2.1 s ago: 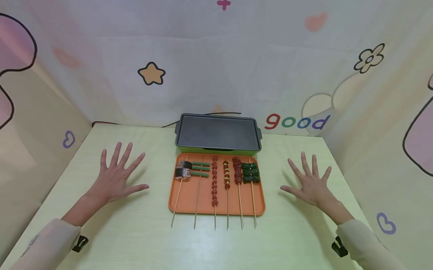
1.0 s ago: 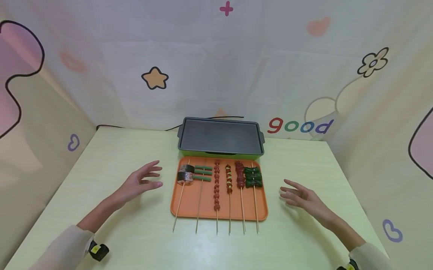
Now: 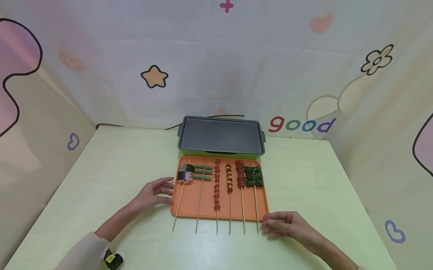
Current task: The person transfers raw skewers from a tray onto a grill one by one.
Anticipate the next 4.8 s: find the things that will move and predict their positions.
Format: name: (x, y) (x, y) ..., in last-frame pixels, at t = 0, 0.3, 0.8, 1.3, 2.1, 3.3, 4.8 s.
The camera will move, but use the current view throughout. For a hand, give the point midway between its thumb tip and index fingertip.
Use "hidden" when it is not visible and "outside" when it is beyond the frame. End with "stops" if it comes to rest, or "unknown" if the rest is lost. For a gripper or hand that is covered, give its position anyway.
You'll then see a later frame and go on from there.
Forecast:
green pepper skewer: (254, 181) (254, 181) (254, 181) (254, 182) (266, 179) (261, 137) (252, 139)
right hand: (265, 214) (261, 221) (256, 221) (257, 222) (264, 222) (263, 176) (257, 177)

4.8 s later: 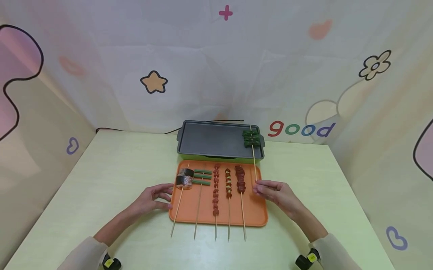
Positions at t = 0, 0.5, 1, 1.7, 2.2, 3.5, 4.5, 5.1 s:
red meat chunk skewer: (241, 186) (241, 186) (241, 186) (241, 185) (241, 185) (243, 180) (238, 145) (240, 145)
right hand: (257, 182) (255, 210) (253, 225) (246, 226) (245, 226) (245, 226) (241, 186) (239, 180)

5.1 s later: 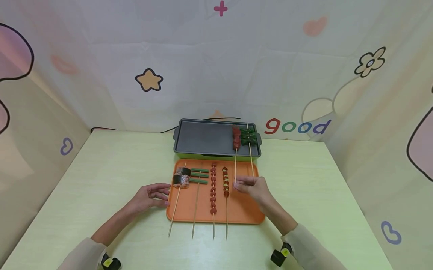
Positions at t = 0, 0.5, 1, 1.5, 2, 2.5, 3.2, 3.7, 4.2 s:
red and yellow mixed skewer: (226, 188) (226, 188) (226, 188) (226, 188) (226, 189) (226, 188) (225, 182) (223, 173) (226, 150)
right hand: (236, 178) (237, 174) (239, 179) (237, 211) (230, 224) (228, 223) (230, 225) (229, 217) (230, 189)

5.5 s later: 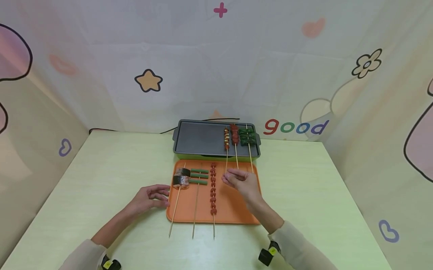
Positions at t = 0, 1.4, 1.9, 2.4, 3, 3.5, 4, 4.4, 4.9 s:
long skewer of small red meat pieces: (213, 193) (213, 193) (213, 193) (213, 193) (214, 192) (210, 189) (209, 178) (211, 156) (214, 147)
right hand: (228, 171) (225, 220) (217, 223) (216, 224) (218, 225) (215, 228) (214, 222) (214, 194) (214, 174)

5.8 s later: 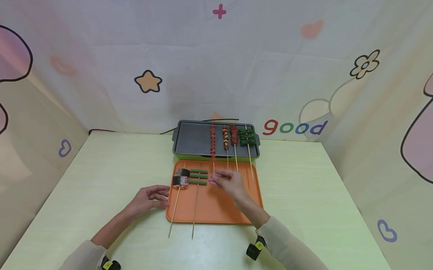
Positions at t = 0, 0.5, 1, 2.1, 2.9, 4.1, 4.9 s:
seaweed-wrapped roll skewer: (181, 181) (181, 181) (181, 181) (181, 181) (174, 176) (184, 135) (186, 139)
left hand: (175, 191) (175, 191) (173, 203) (181, 219) (176, 224) (185, 171) (186, 173)
right hand: (216, 172) (218, 184) (256, 193) (260, 186) stops

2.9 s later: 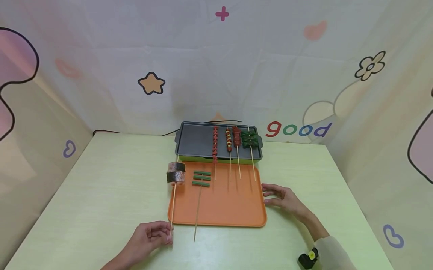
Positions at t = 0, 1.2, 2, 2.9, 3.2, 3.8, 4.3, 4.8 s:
seaweed-wrapped roll skewer: (176, 178) (186, 136) (188, 140) stops
green bean skewer: (201, 184) (201, 184) (201, 184) (201, 184) (201, 184) (201, 185) (201, 182) (201, 170)
left hand: (178, 226) (187, 172) (188, 175) (199, 225) (202, 225) (203, 226) (200, 231) (201, 218)

